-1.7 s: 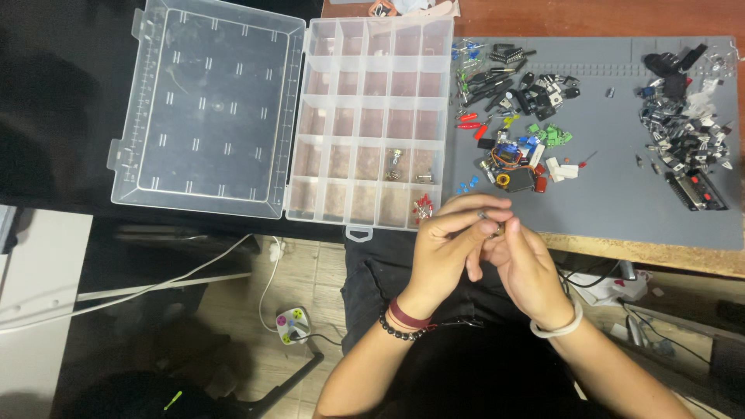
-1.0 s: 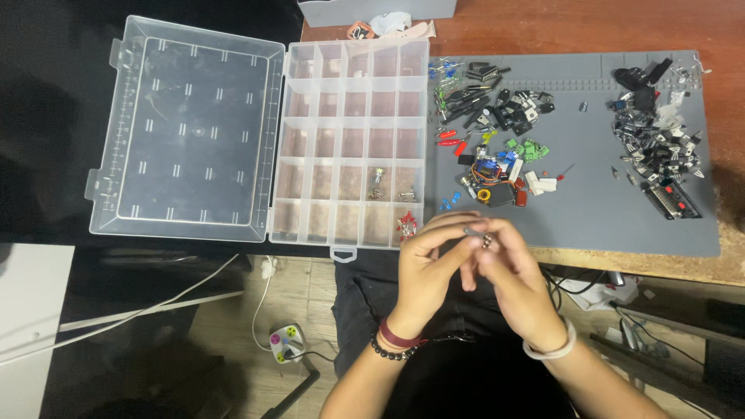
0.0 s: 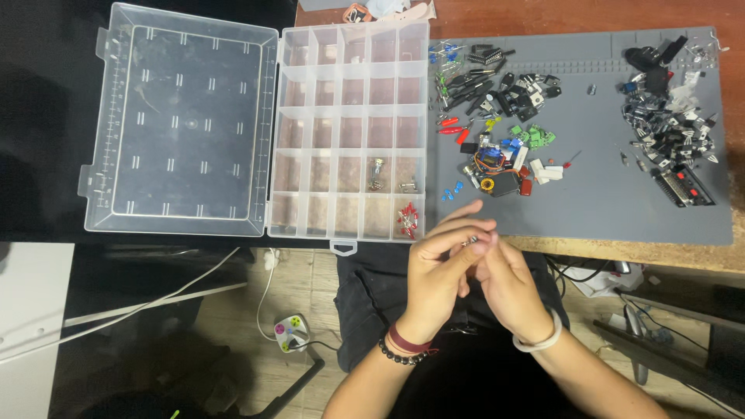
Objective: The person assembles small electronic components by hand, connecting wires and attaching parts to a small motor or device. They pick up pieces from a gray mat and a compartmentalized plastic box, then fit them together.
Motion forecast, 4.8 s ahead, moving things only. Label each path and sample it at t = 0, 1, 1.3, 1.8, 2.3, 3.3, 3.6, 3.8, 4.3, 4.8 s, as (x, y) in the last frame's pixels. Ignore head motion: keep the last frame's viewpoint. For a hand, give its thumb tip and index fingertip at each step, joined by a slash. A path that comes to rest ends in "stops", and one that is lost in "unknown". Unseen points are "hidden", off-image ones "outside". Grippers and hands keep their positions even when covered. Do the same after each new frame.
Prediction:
metal potentiometer: (474, 241) (377, 156) (378, 160) (379, 167) (381, 174) stops
left hand: (493, 242)/(494, 239) (382, 158)/(372, 154) (401, 165)/(394, 150) (431, 173)/(434, 153) (461, 192)/(466, 177) (458, 186)/(467, 170) (469, 186)/(478, 171) stops
right hand: (495, 237)/(454, 244) (489, 206)/(482, 216) (468, 194)/(479, 182) (476, 175)/(479, 170) (478, 197)/(473, 182) (473, 190)/(469, 176) (488, 182)/(478, 180) (480, 192)/(483, 178) (487, 186)/(486, 166) (480, 188)/(478, 175)

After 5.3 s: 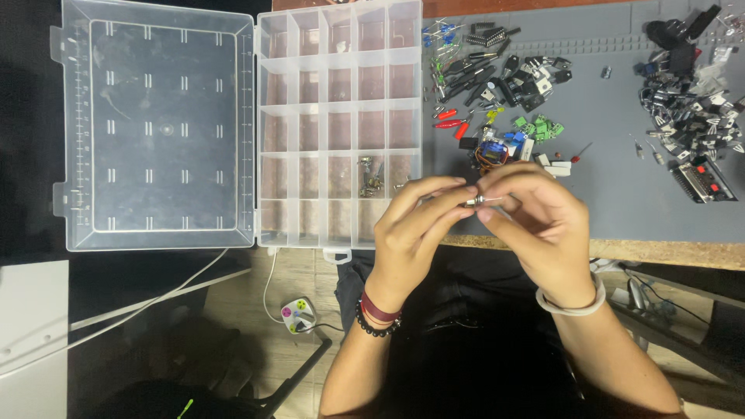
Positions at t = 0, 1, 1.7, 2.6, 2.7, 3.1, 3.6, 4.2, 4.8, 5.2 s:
metal potentiometer: (481, 200) (481, 201) (485, 201) (486, 204) (487, 204) (486, 203) (487, 216) stops
left hand: (468, 207)/(473, 191) (472, 209)/(479, 192) (471, 209)/(480, 192) (471, 211)/(480, 195) (474, 211)/(482, 195) (469, 209)/(478, 195) (473, 221)/(482, 207) (472, 229)/(479, 214) (482, 230)/(480, 206) (482, 224)/(483, 202)
right hand: (481, 211)/(484, 193) (481, 206)/(481, 188) (489, 209)/(486, 186) (482, 220)/(493, 185) (483, 218)/(487, 194) (488, 218)/(508, 178) (487, 224)/(493, 204) (478, 228)/(480, 218) (487, 223)/(493, 209) (514, 214)/(499, 208)

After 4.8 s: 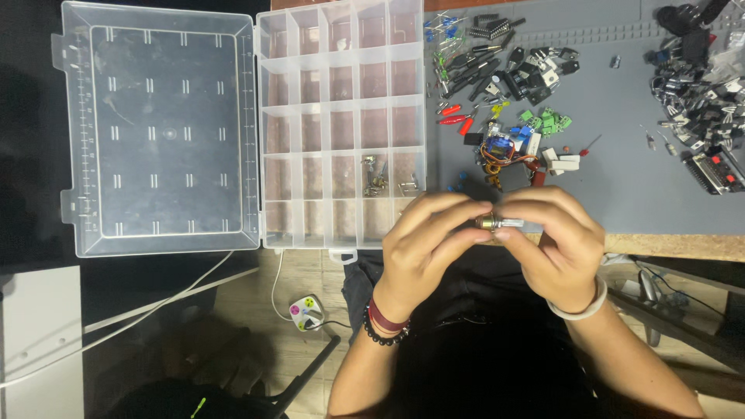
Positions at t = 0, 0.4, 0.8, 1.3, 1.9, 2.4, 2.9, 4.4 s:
metal potentiometer: (498, 222) (495, 217) (496, 215) (498, 213) (495, 215) (484, 209) (480, 209) (496, 212)
left hand: (488, 230)/(485, 206) (487, 224)/(488, 201) (486, 222)/(489, 198) (485, 218)/(487, 195) (480, 221)/(483, 198) (467, 212)/(474, 191) (475, 211)/(479, 191) (478, 217)/(487, 197)
right hand: (493, 221)/(498, 207) (520, 213)/(505, 206) (498, 219)/(501, 207) (493, 215)/(502, 204) (481, 218)/(494, 196) (489, 216)/(499, 193) (489, 209)/(490, 198) (498, 215)/(505, 203)

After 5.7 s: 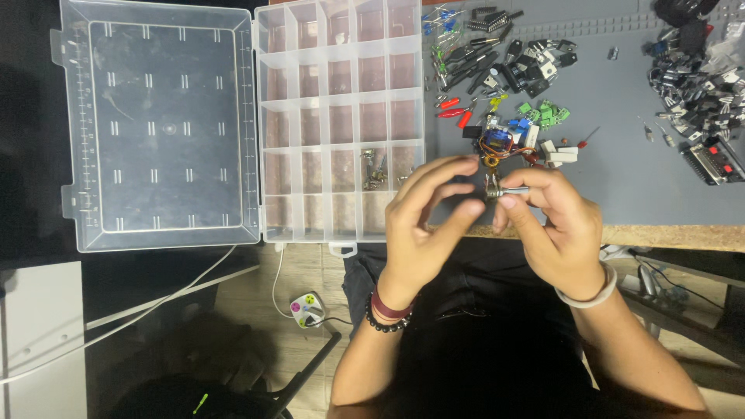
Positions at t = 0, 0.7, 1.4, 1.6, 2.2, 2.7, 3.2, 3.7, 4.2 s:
metal potentiometer: (501, 190) (497, 190) (493, 190) (488, 190) (488, 194) (482, 191) (495, 186) (483, 188) (489, 193)
left hand: (483, 200)/(475, 164) (481, 195)/(482, 175) (472, 194)/(478, 174) (477, 198)/(484, 197) (463, 200)/(481, 176) (474, 198)/(476, 173) (478, 198)/(491, 183) (480, 201)/(480, 172) (467, 192)/(484, 190)
right hand: (503, 197)/(500, 184) (498, 191)/(495, 185) (499, 189)/(497, 185) (493, 190)/(490, 185) (490, 193)/(482, 189) (484, 195)/(481, 185) (492, 190)/(485, 180) (486, 186)/(483, 181) (486, 195)/(474, 187)

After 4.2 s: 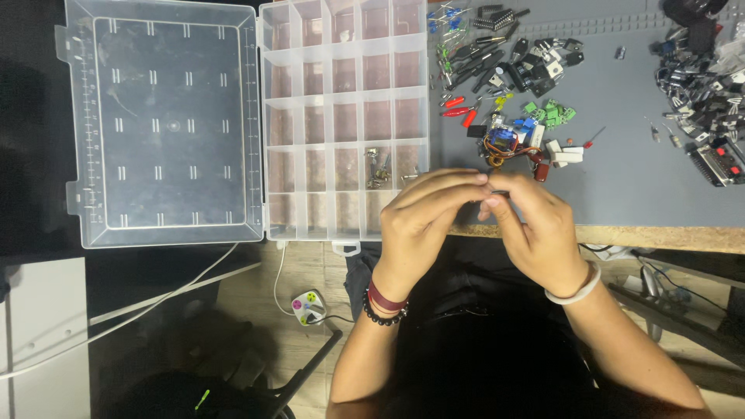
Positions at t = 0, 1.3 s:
metal potentiometer: (495, 193) (470, 209)
left hand: (473, 192)/(490, 190) (467, 190)/(465, 226)

